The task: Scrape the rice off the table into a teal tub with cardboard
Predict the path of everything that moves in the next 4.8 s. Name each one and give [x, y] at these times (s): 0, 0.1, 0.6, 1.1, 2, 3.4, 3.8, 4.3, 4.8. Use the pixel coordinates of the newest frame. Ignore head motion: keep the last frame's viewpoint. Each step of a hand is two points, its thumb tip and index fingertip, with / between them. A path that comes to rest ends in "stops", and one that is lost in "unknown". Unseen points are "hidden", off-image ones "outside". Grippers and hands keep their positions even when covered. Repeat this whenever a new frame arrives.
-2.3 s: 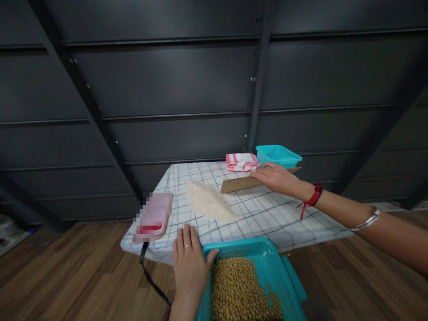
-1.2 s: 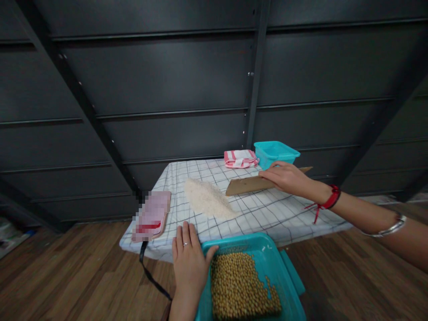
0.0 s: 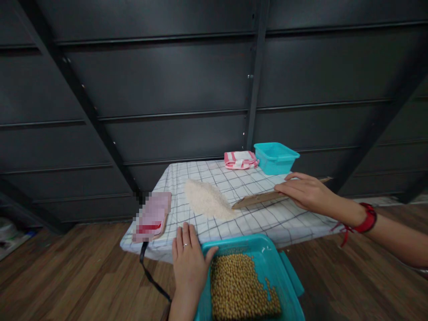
brown cardboard sheet: [273, 195] [274, 197] [280, 200] [287, 207] [278, 202] [289, 214] [290, 215] [283, 207] [283, 215]
right hand: [288, 188]/[273, 192] [290, 190]/[274, 193] [301, 195]/[282, 196] [309, 200]/[289, 205] [297, 195]/[282, 198] [313, 204]/[293, 211] [314, 203]/[294, 211] [305, 202]/[284, 204] [305, 205]/[286, 213]

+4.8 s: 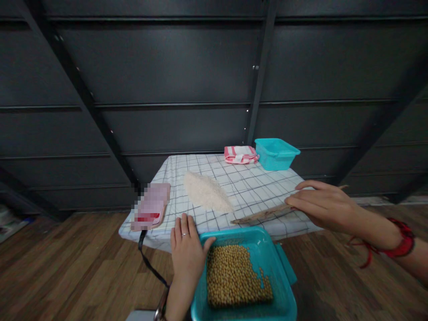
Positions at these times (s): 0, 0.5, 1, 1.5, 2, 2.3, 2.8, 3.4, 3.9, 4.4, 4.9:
brown cardboard sheet: [281, 209] [280, 219] [241, 200] [217, 172] [216, 173] [221, 180] [213, 164] [202, 164] [206, 177] [207, 173] [206, 178]
teal tub of beans: [243, 274] [243, 275] [241, 270] [240, 267] [239, 264] stops
right hand: [304, 200]/[284, 207] [301, 210]/[292, 219] [252, 198]/[244, 201] [225, 164]/[218, 165] [221, 166]/[215, 169] [229, 172]/[222, 176] [216, 159]/[211, 160] [204, 159]/[201, 162] [210, 168]/[206, 171] [211, 166]/[206, 170] [208, 170]/[204, 172]

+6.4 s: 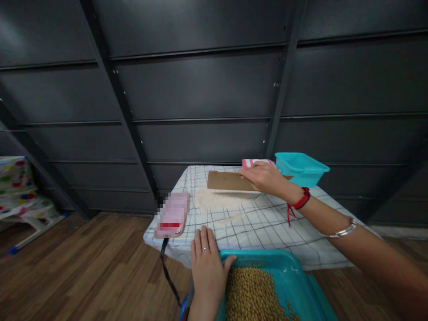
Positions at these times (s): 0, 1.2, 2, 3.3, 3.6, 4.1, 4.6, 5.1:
brown cardboard sheet: [241, 182] [229, 171] [216, 173] [245, 173] [235, 179] [255, 184] [266, 196] [286, 217]
right hand: [244, 175]/[239, 176] [227, 165]/[226, 166] [217, 170]/[214, 170] [242, 167]/[242, 168] [232, 170]/[231, 170] [235, 173]/[233, 164] unknown

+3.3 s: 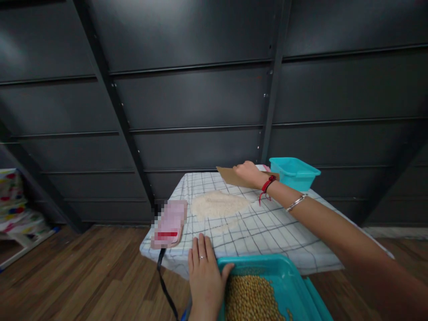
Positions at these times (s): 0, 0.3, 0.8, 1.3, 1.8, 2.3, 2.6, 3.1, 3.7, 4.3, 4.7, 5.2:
brown cardboard sheet: [239, 179] [230, 185] [249, 189] [259, 201] [276, 221] [282, 238] [285, 246] [247, 218] [238, 224] [219, 218] [224, 226] [219, 219]
teal tub of beans: [263, 296] [264, 297] [264, 298] [265, 300] [265, 306] [265, 311] [266, 312] [266, 309] [265, 308] [264, 300] stops
left hand: [226, 257]/[207, 237] [225, 257]/[207, 238] [225, 258]/[207, 237] [227, 259]/[207, 237] [228, 257]/[208, 237] [227, 257]/[208, 237] [227, 257]/[207, 237] [230, 258]/[207, 237] [228, 258]/[206, 237] [226, 260]/[206, 237] [226, 260]/[206, 237] [224, 258]/[196, 239]
right hand: [237, 173]/[237, 174] [227, 177]/[226, 176] [230, 179]/[228, 171] unknown

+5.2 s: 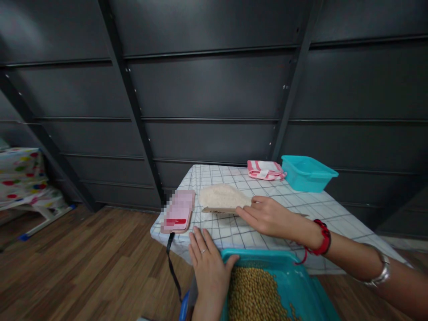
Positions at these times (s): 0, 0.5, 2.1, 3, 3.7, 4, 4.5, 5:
brown cardboard sheet: [234, 210] [234, 211] [274, 190] [267, 182] stops
teal tub of beans: [270, 293] [268, 292] [270, 290] [273, 296] [287, 296] [282, 247] [256, 216] [251, 209]
pile of white rice: [223, 197] [220, 197] [249, 196] stops
left hand: [231, 249]/[205, 228] [229, 250]/[202, 230] [227, 248]/[217, 229] [226, 249]/[224, 228] [224, 252]/[244, 235] [243, 208]/[253, 211] [236, 186]/[237, 180] [222, 194]/[215, 184]
right hand: [247, 213]/[239, 212] [246, 215]/[237, 216] [257, 192]/[256, 194] [286, 260]/[276, 247] [296, 243]/[304, 257] [296, 204]/[300, 213] [273, 188]/[264, 185] [281, 194]/[272, 183]

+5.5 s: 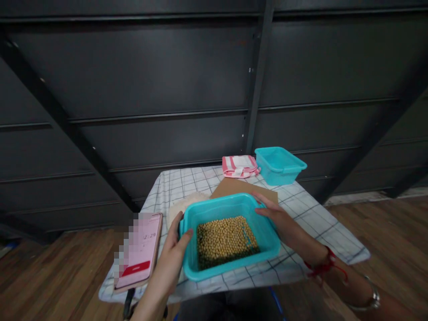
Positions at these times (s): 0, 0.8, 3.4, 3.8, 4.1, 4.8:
teal tub of beans: [228, 235] [229, 235] hidden [330, 206] stops
left hand: [187, 228]/[180, 214] [189, 216]/[189, 208] [294, 194]/[319, 193] [291, 200]/[315, 190] [291, 202]/[308, 190] [284, 188]/[294, 173]

